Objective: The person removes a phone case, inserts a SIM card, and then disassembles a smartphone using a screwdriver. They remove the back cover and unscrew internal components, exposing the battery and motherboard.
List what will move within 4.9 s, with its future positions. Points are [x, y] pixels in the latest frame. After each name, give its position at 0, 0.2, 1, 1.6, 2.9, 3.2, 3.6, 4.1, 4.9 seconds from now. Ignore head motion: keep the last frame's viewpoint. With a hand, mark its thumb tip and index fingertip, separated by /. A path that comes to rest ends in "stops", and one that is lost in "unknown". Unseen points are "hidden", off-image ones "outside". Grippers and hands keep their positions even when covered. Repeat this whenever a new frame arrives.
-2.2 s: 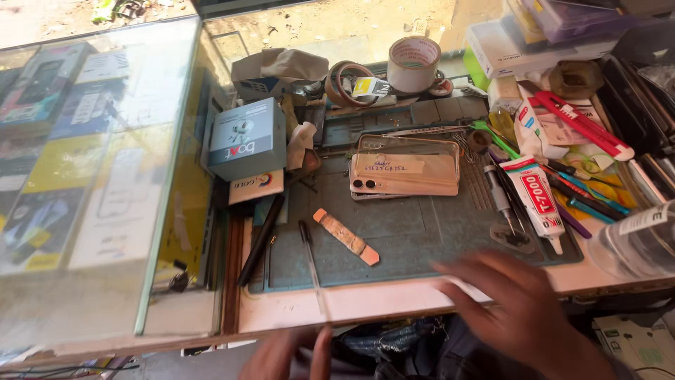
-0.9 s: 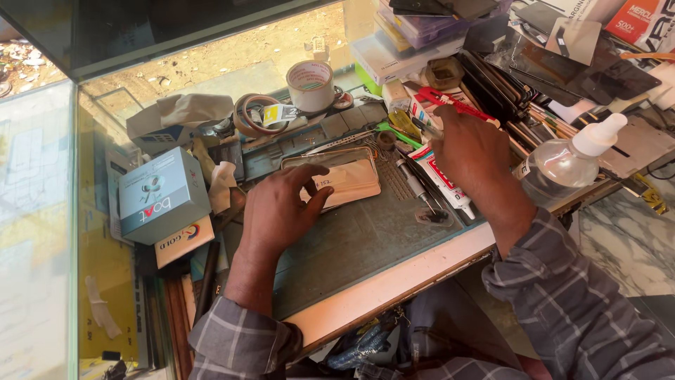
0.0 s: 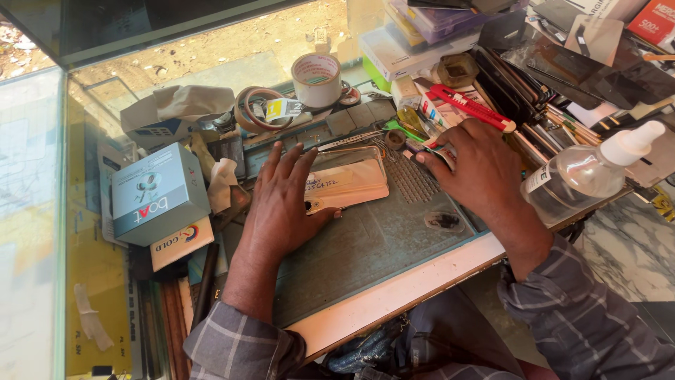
clear phone case: [340, 172] [340, 172] [331, 171] [325, 144] [316, 136] [320, 138] [339, 99] [329, 43] [332, 42]
left hand: [335, 215]/[310, 149] [332, 217]/[297, 146] [315, 213]/[277, 134] [278, 160]/[276, 164] [295, 181]/[257, 128] [298, 179]/[256, 133] [301, 177]/[264, 129] [301, 175]/[287, 145] [360, 231]/[332, 223]
right hand: [421, 157]/[443, 147] [383, 186]/[383, 146] [367, 187]/[355, 145] [375, 122]/[369, 127] [365, 145]/[367, 134] [367, 145]/[372, 134] [385, 112]/[388, 103] [371, 66]/[379, 58] [374, 64]/[382, 57]

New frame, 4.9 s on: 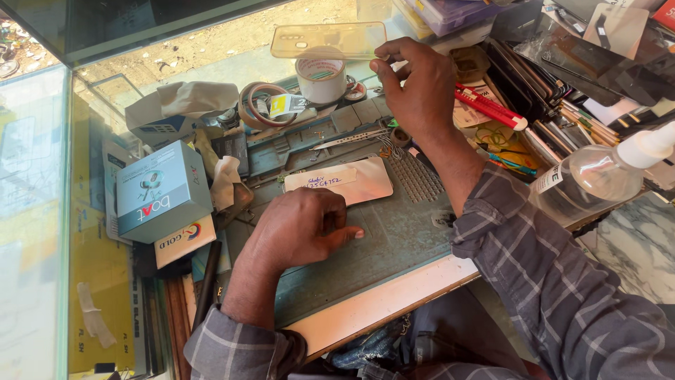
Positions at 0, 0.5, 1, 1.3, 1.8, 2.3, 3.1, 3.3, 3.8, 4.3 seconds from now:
clear phone case: [328, 41] [321, 68] [292, 83] [285, 94] stops
blue boAt box: [162, 191] [162, 191] [162, 191] [159, 181] [151, 165] [150, 167] [166, 192] stops
dark blue phone: hidden hidden hidden hidden hidden hidden [277, 123] [240, 183] [249, 192] [321, 225]
maroon Vivo phone stack: hidden hidden hidden hidden hidden hidden hidden [230, 156] [261, 161] [346, 89]
left hand: [358, 236]/[329, 228] [352, 236]/[324, 231] [329, 223]/[308, 214] [222, 217]/[128, 151] [173, 207]/[121, 153] [178, 201]/[119, 151] [248, 164]/[224, 128] [198, 166]/[259, 138] [187, 167]/[246, 132] [348, 270]/[311, 220]
right hand: [373, 64]/[381, 56] [355, 84]/[360, 66] [347, 86]/[354, 57] [303, 128]/[302, 111] [231, 193]/[227, 184] [179, 206]/[213, 212] [291, 156]/[307, 124] [267, 217]/[264, 167] [286, 209]/[280, 144] [365, 91]/[331, 68]

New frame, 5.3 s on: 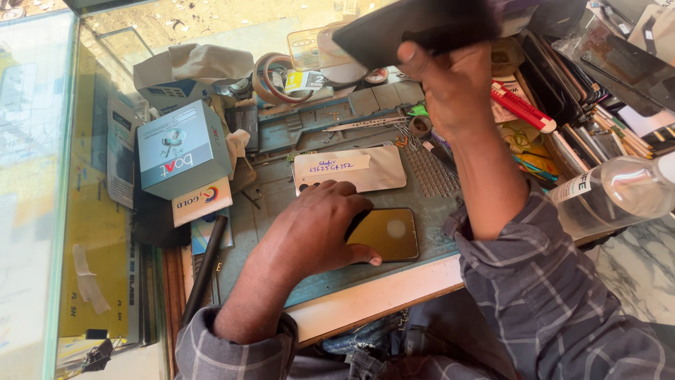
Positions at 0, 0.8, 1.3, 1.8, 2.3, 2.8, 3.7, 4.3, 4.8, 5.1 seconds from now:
dark blue phone: [367, 236] [364, 231] [364, 231] [364, 231] [364, 231] [364, 231] [364, 231] [360, 239] [368, 244] [387, 265]
maroon Vivo phone stack: [417, 25] [383, 15] [344, 30] [344, 29] [342, 24] [354, 28] stops
left hand: [376, 262]/[367, 211] [344, 148]/[321, 109] [349, 171]/[335, 140] [347, 171]/[333, 144] [338, 176]/[327, 142] [335, 200]/[322, 147] [320, 206]/[312, 146] [325, 188]/[317, 152] [353, 188]/[346, 164] [299, 151]/[330, 141]
right hand: [400, 47]/[412, 32] [382, 20]/outside [351, 20]/[380, 0] [346, 53]/[364, 14] [362, 44]/[356, 14] [358, 84]/[352, 56] [376, 193]/[342, 139] [397, 269]/[362, 209] [395, 268]/[384, 218] [416, 277]/[430, 268]

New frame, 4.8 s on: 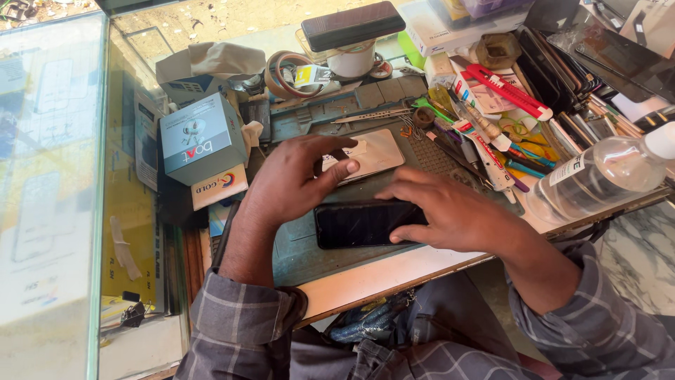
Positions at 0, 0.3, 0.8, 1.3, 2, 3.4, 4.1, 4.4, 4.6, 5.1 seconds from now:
dark blue phone: [370, 223] [388, 240] [388, 268] [403, 249] [412, 268] [353, 239] [365, 234] [374, 229] [379, 231] [371, 238]
braided cable: hidden hidden hidden hidden hidden [546, 286] [580, 298] [601, 312] [580, 313] [504, 315]
left hand: [355, 167]/[349, 148] [307, 127]/[334, 124] [415, 279]/[321, 212] [401, 277]/[365, 223] [423, 311]/[380, 241] [345, 253]/[337, 215] [354, 240]/[350, 206] [381, 266]/[358, 202] [383, 264]/[365, 203] [461, 368]/[456, 351]
right hand: [395, 243]/[384, 198] [415, 250]/[426, 239] [410, 310]/[420, 278] [430, 270]/[422, 217] [432, 304]/[426, 257] [562, 317]/[564, 315] [601, 319]/[587, 331] [600, 314]/[568, 319] [561, 361]/[541, 344] [575, 317]/[561, 302]

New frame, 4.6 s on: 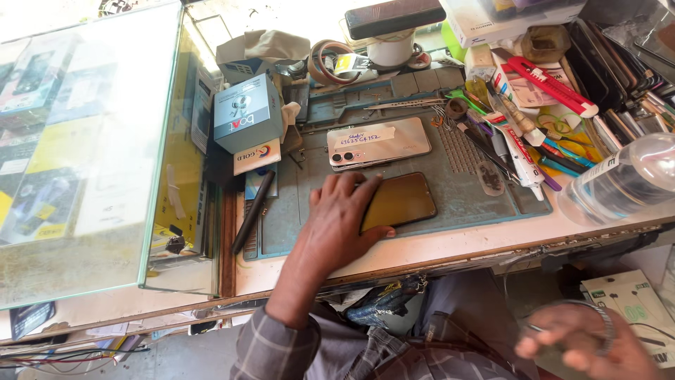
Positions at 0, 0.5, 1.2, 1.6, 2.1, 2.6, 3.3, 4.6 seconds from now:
braided cable: [591, 311] [497, 290] [463, 284] [445, 280] [437, 273] [436, 279] [443, 270] [473, 246]
left hand: [389, 235]/[378, 177] [444, 326]/[444, 313] [428, 332]/[431, 319] [430, 284]/[429, 268] [419, 274]/[418, 210] [425, 285]/[434, 217] [433, 271]/[440, 207] [402, 237]/[381, 173]
right hand: [564, 357]/[545, 338] [574, 303]/[561, 288] [460, 363]/[444, 283] [459, 290]/[454, 277] [434, 285]/[432, 264] [439, 292]/[441, 277] [457, 278]/[448, 262] [478, 241]/[474, 234]

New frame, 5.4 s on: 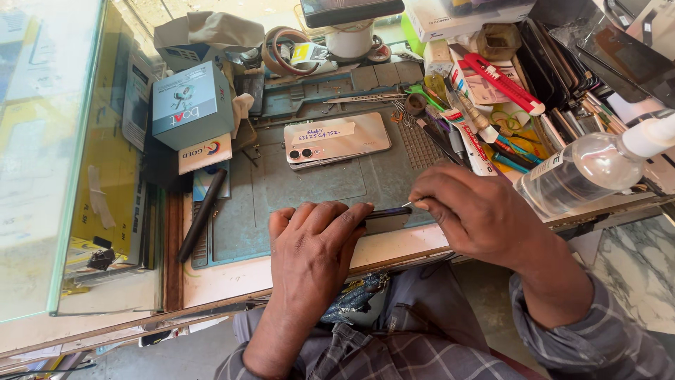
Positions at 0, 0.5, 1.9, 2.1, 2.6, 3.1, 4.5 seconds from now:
dark blue phone: [364, 221] [365, 221] [362, 220] [370, 222] [349, 233] [316, 183] [319, 191]
braided cable: [411, 204] [405, 210] [442, 207] [495, 285] hidden hidden hidden
left hand: [363, 228]/[369, 205] [362, 228]/[367, 204] [360, 228]/[364, 200] [359, 232]/[354, 202] [324, 243]/[314, 232] [322, 203]/[302, 176] [327, 202]/[295, 168]
right hand: [427, 209]/[422, 194] [423, 215]/[411, 198] [467, 219]/[452, 201] [530, 293]/[513, 273] [397, 242]/[393, 206] [359, 213]/[357, 195] [368, 203]/[365, 204]

